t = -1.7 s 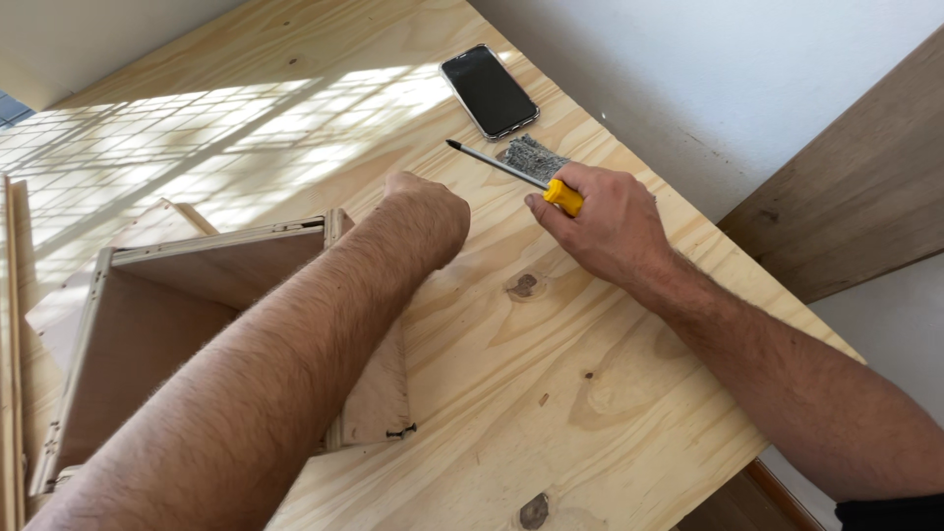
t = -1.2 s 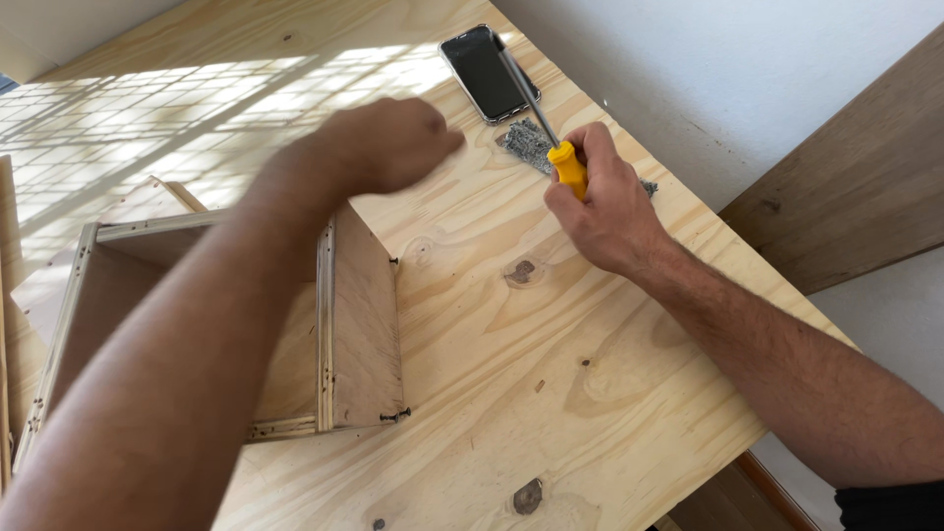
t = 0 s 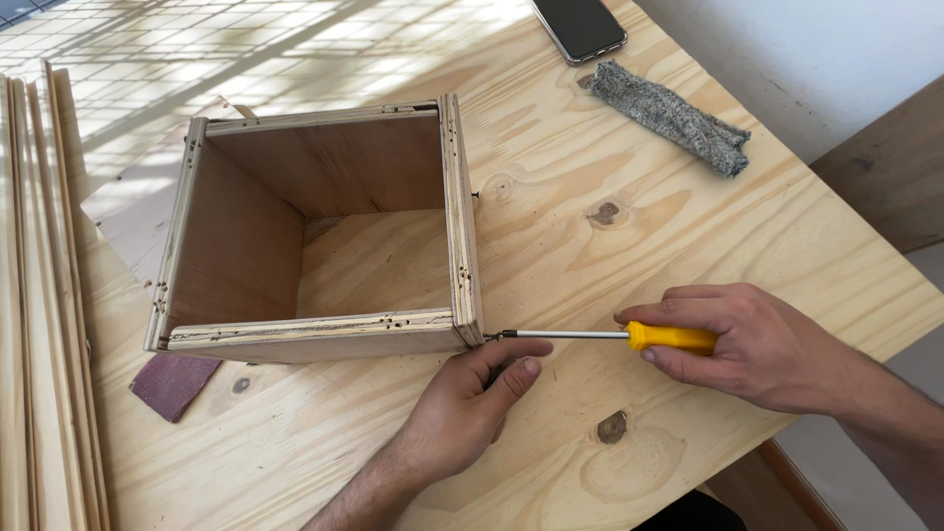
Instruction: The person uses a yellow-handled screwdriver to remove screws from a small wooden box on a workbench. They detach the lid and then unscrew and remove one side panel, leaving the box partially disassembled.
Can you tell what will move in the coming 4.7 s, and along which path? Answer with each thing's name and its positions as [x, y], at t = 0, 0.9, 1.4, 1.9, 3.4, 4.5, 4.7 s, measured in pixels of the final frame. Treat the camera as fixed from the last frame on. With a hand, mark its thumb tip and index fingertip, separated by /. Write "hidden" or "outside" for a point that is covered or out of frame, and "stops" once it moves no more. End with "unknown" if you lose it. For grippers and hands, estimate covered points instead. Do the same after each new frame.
yellow-handled screwdriver: [627, 335] [624, 345] [614, 335] [623, 346] [601, 342] [599, 341] [616, 334]
open plywood box: [319, 236] [319, 236] [307, 235] [306, 234] [291, 234] stops
black screw: [494, 336] [486, 337] [480, 337] [475, 334] [452, 336] stops
left hand: [535, 363]/[549, 366] [523, 350]/[551, 330] [509, 341]/[543, 331] [497, 337]/[529, 336] [465, 327]/[519, 318] [463, 325]/[518, 317] [463, 318]/[518, 313]
right hand: [650, 354]/[615, 320] [656, 357]/[619, 317] [646, 364]/[631, 301] [706, 314]/[652, 336] [634, 361]/[630, 319] [616, 353]/[619, 324] [632, 360]/[623, 325]

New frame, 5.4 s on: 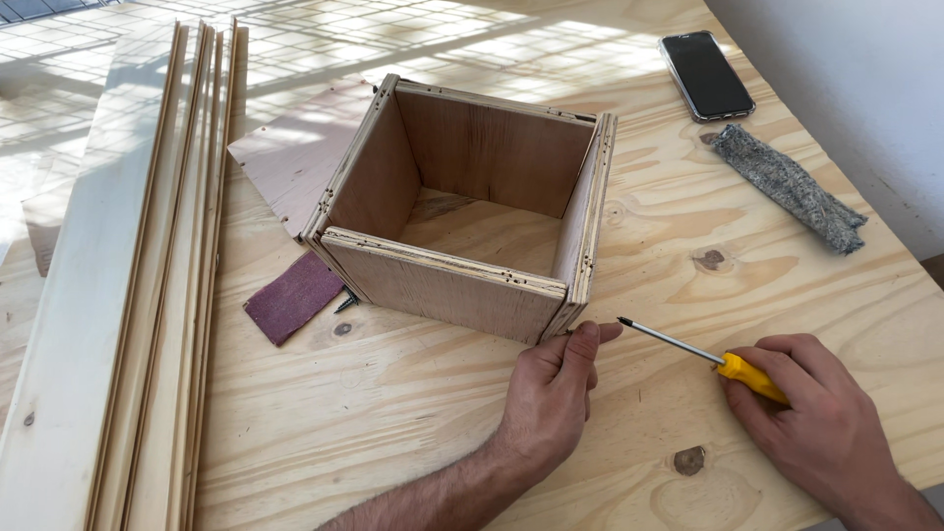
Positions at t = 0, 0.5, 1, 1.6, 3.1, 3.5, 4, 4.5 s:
black screw: [569, 332] [571, 333] [567, 331] [566, 331] [563, 336] [565, 335] [609, 352] hidden
left hand: [590, 327]/[618, 331] [594, 328]/[623, 339] [586, 317]/[584, 388] [589, 328]/[619, 337] [589, 352]/[638, 357] [593, 354]/[629, 369] [605, 379]/[627, 382] [628, 364]/[631, 413]

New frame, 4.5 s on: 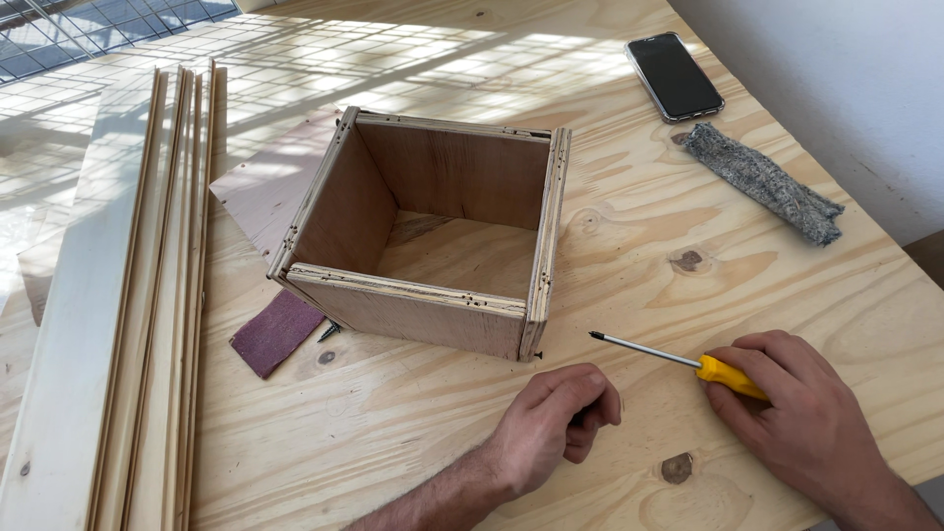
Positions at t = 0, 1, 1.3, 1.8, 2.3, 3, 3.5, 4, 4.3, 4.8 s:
yellow-handled screwdriver: [699, 366] [684, 390] [669, 395] [657, 381] [657, 373] [652, 366] [646, 369] [647, 374] [641, 355] [640, 353]
left hand: [602, 374]/[607, 424] [620, 393]/[619, 355] [605, 382]/[599, 369] [588, 381]/[594, 357] [577, 380]/[590, 359] [567, 380]/[577, 356] [526, 377]/[526, 349] [524, 383]/[525, 355] [521, 378]/[523, 355] [518, 376]/[520, 349]
right hand: [710, 384]/[718, 354] [696, 405]/[697, 377] [699, 425]/[686, 382] [690, 410]/[671, 368] [693, 397]/[672, 359] [695, 384]/[693, 358] [684, 392]/[680, 353] [685, 374]/[662, 362] [669, 376]/[655, 337] [668, 368]/[668, 328]

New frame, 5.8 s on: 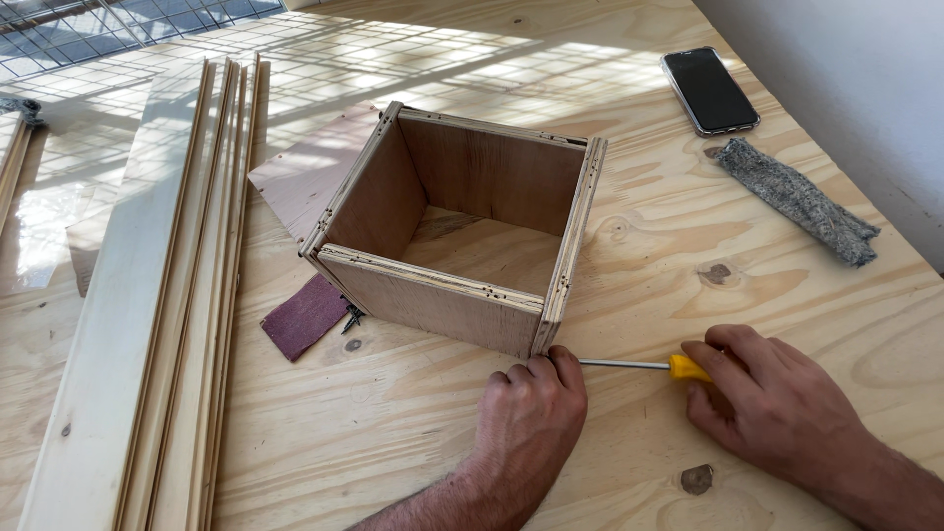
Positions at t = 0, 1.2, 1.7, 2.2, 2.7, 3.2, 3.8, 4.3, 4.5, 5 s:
yellow-handled screwdriver: [670, 366] [673, 364] [674, 365] [676, 363] [675, 356] [711, 332] [691, 246] [682, 248] stops
left hand: [546, 376]/[545, 357] [546, 377]/[547, 353] [547, 379]/[546, 353] [546, 374]/[547, 349] [545, 377]/[546, 351] [556, 370]/[561, 367] [548, 370]/[551, 354] [567, 371]/[572, 364] [581, 379]/[577, 399] [634, 405]/[592, 410]
right hand: [697, 382]/[687, 345] [697, 375]/[694, 354] [695, 369]/[699, 356] [691, 374]/[689, 337] [694, 366]/[690, 341] [723, 349]/[739, 324] [703, 264]/[706, 239] [691, 264]/[687, 238] [690, 267]/[697, 248] [689, 256]/[696, 240]

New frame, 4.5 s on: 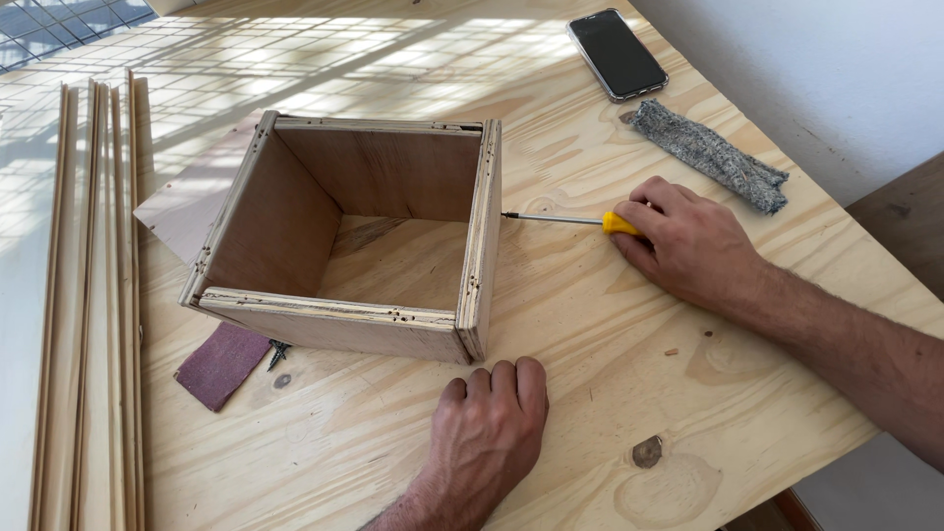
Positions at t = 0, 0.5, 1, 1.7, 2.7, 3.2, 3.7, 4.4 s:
left hand: [520, 375]/[518, 396] [574, 392]/[535, 405] [569, 389]/[536, 407] stops
right hand: [617, 239]/[620, 218] [613, 229]/[617, 212] [618, 235]/[622, 213] [613, 231]/[617, 200] [610, 220]/[618, 209] [608, 226]/[611, 197] [612, 228]/[608, 195] [603, 225]/[616, 205]

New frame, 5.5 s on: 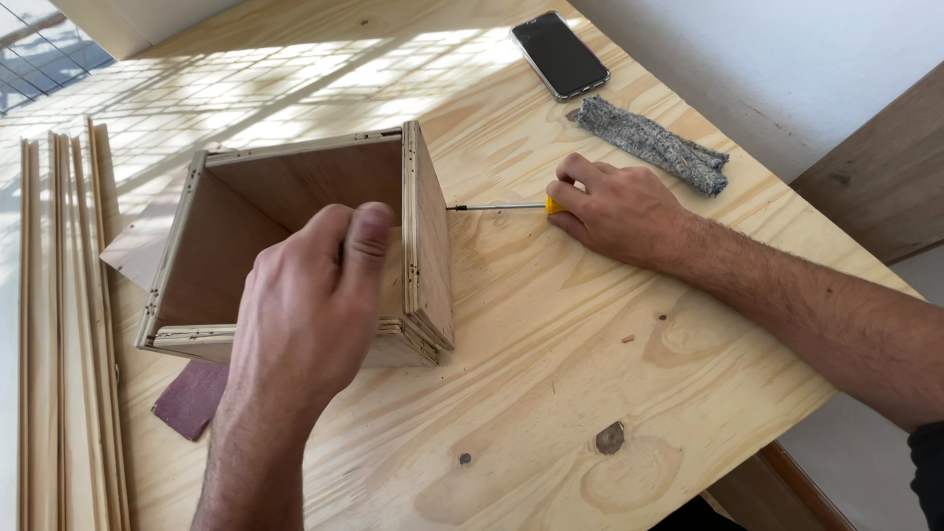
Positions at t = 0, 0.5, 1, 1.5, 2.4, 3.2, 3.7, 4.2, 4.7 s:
yellow-handled screwdriver: [547, 205] [543, 206] [544, 196] [544, 199] [548, 194] [586, 179] [584, 185] stops
left hand: [370, 203]/[383, 247] [411, 276]/[362, 309] [412, 277]/[364, 310] [412, 276]/[367, 309] [483, 189]/[483, 192] [458, 210]/[455, 211] [459, 212]/[459, 216] [544, 235]/[527, 251] [561, 336]/[552, 338]
right hand: [552, 213]/[564, 200] [553, 208]/[552, 192] [557, 204]/[561, 192] [550, 197]/[561, 188] [545, 201]/[555, 182] [591, 192]/[600, 176] [593, 199]/[599, 185] stops

